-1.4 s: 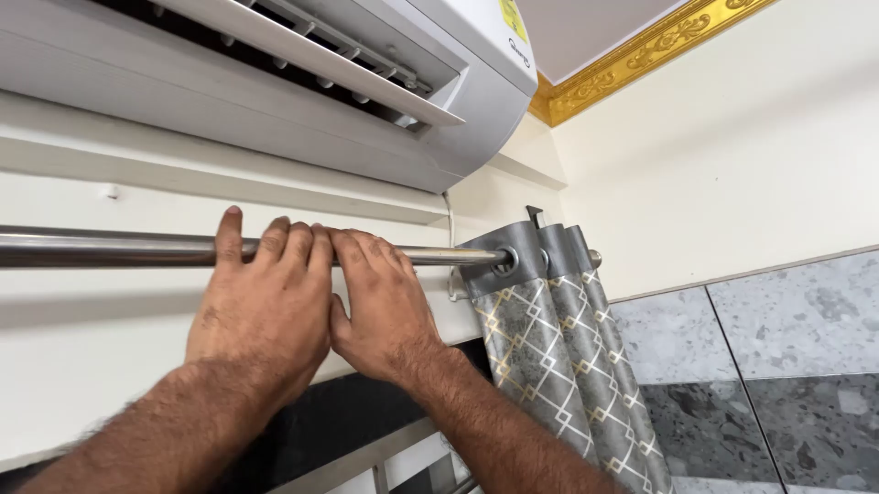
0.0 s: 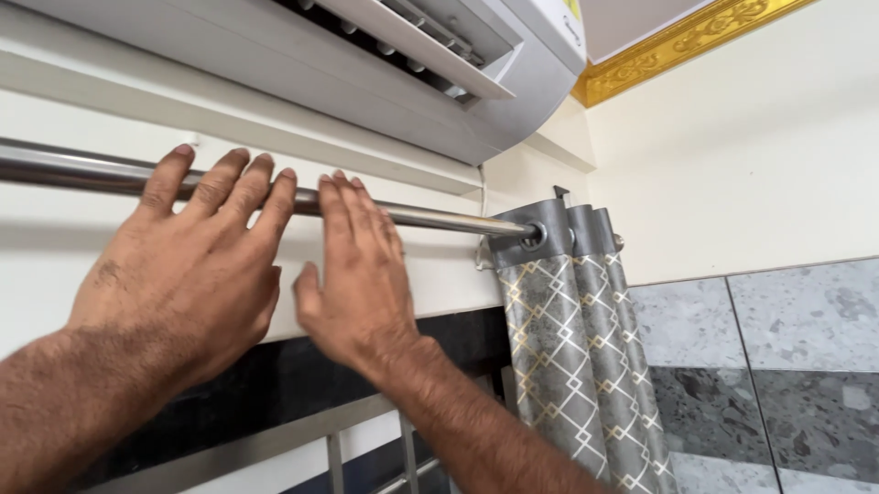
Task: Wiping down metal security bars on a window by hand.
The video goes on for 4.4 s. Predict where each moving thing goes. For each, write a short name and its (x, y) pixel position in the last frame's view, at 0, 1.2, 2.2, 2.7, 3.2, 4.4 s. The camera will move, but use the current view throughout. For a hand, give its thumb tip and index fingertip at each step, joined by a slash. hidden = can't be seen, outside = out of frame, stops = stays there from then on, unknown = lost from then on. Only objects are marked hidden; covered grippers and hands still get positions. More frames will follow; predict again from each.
left hand: (261, 267)/(273, 178) outside outside outside outside outside
right hand: (313, 267)/(333, 180) outside outside outside outside outside

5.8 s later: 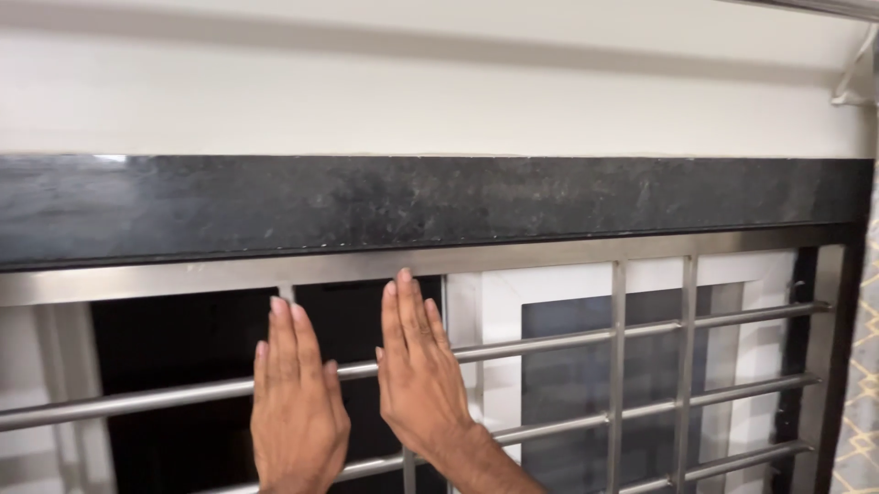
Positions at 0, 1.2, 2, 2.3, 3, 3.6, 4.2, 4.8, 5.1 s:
left hand: (331, 362)/(294, 309) (325, 415)/(319, 397) (371, 460)/(334, 421) (376, 426)/(328, 382) (347, 450)/(340, 406) (334, 435)/(338, 415) (342, 375)/(347, 349) (365, 320)/(368, 292) (366, 320)/(362, 273)
right hand: (379, 352)/(394, 287) (424, 407)/(414, 373) (402, 460)/(425, 395) (397, 423)/(425, 357) (408, 431)/(417, 375) (417, 426)/(415, 375) (422, 372)/(426, 317) (441, 311)/(441, 259) (440, 316)/(446, 277)

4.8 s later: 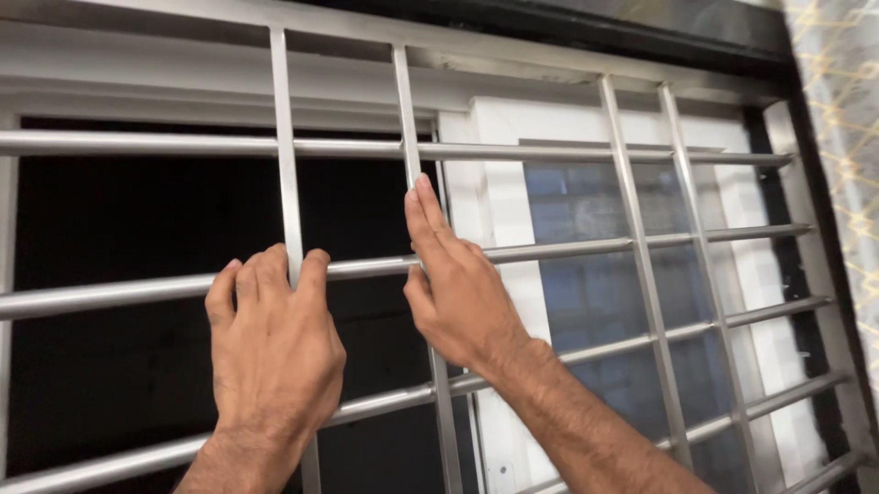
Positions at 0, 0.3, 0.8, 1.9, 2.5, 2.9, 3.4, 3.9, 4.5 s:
left hand: (308, 300)/(311, 260) (310, 304)/(300, 227) (345, 365)/(310, 294) (392, 316)/(356, 243) (380, 278)/(366, 213) (352, 287)/(351, 218) (373, 370)/(355, 321) (388, 450)/(376, 376) (357, 435)/(348, 371)
right hand: (420, 275)/(414, 194) (420, 282)/(423, 211) (432, 301)/(426, 231) (414, 308)/(409, 236) (406, 304)/(394, 229) (391, 275)/(375, 225) (421, 358)/(397, 296) (435, 435)/(413, 371) (395, 408)/(386, 375)

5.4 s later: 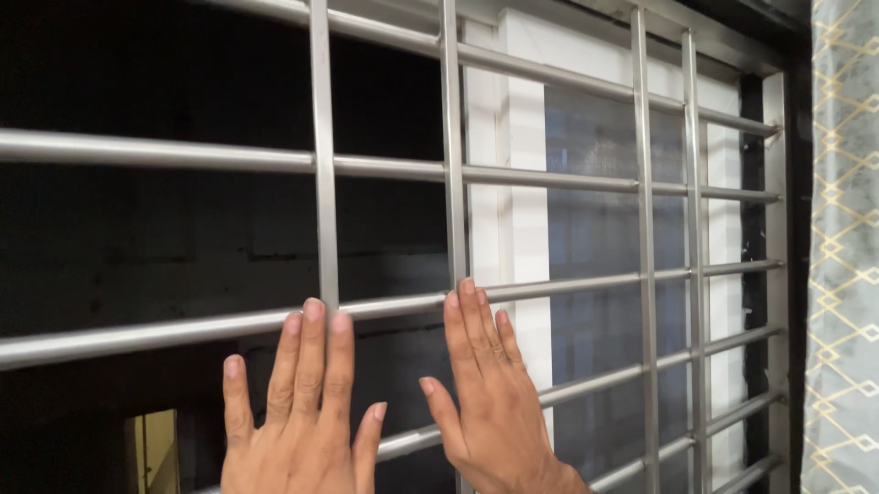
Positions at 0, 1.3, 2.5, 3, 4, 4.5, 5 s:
left hand: (377, 405)/(332, 320) (394, 369)/(342, 285) (322, 360)/(321, 269) (317, 390)/(336, 287) (350, 434)/(350, 346) (344, 433)/(352, 332) (421, 469)/(383, 387)
right hand: (427, 383)/(448, 301) (438, 356)/(459, 280) (450, 379)/(453, 300) (461, 406)/(470, 326) (434, 454)/(484, 335) (458, 487)/(490, 369) (468, 459)/(487, 354)

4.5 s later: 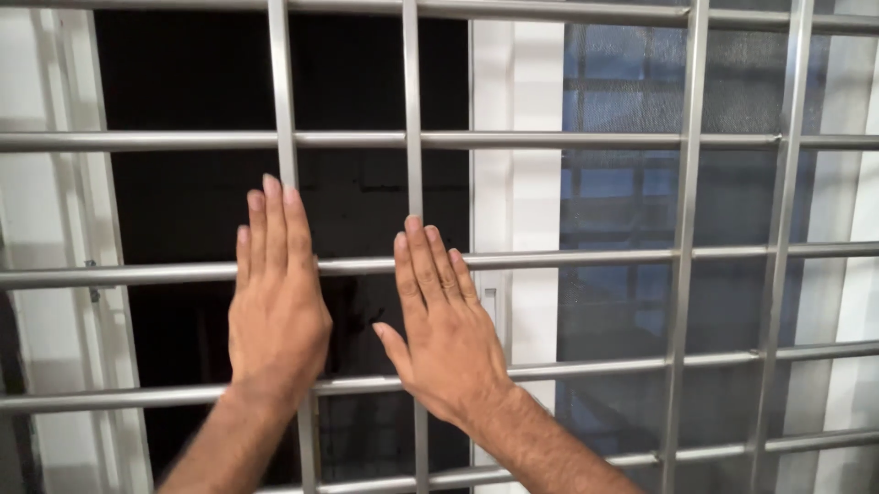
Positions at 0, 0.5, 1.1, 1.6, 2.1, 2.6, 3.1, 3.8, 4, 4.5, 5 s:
left hand: (291, 271)/(288, 196) (347, 309)/(313, 241) (360, 272)/(306, 206) (350, 351)/(318, 287) (355, 314)/(307, 243) (360, 298)/(347, 239) (363, 356)/(354, 293) (359, 423)/(347, 360) (358, 422)/(354, 361) (352, 372)/(343, 375) (334, 453)/(349, 386)
right hand: (377, 329)/(404, 241) (382, 309)/(400, 228) (380, 274)/(404, 196) (385, 354)/(403, 277) (394, 331)/(409, 256) (381, 308)/(382, 241) (403, 365)/(409, 294) (376, 446)/(383, 369) (378, 454)/(381, 376) (366, 382)/(371, 359) (389, 430)/(379, 365)

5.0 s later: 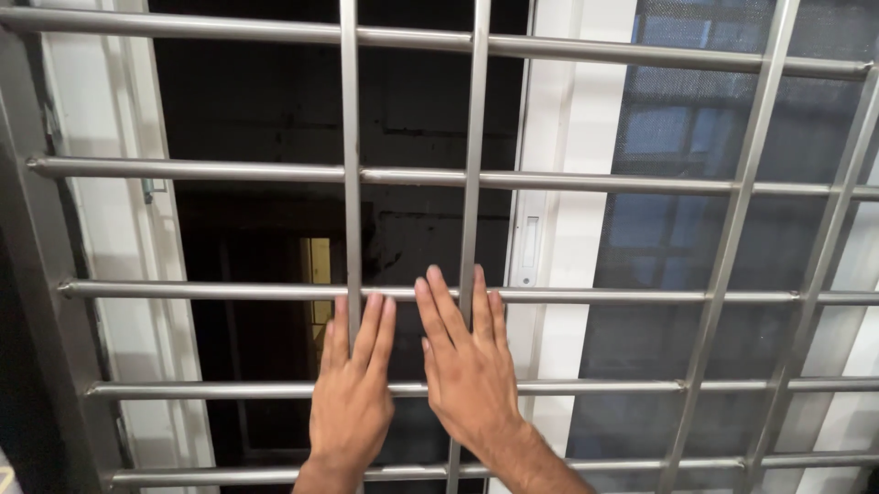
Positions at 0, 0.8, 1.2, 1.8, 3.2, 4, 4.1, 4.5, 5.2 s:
left hand: (373, 362)/(389, 304) (393, 340)/(342, 284) (398, 321)/(352, 265) (387, 399)/(358, 351) (379, 403)/(369, 373) (377, 430)/(368, 379) (379, 416)/(366, 360) (387, 367)/(383, 334) (394, 425)/(387, 384)
right hand: (425, 345)/(420, 286) (423, 338)/(455, 266) (420, 328)/(457, 256) (411, 411)/(450, 344) (409, 417)/(394, 382) (449, 454)/(464, 399) (440, 433)/(459, 374) (419, 350)/(435, 284) (427, 421)/(419, 378)

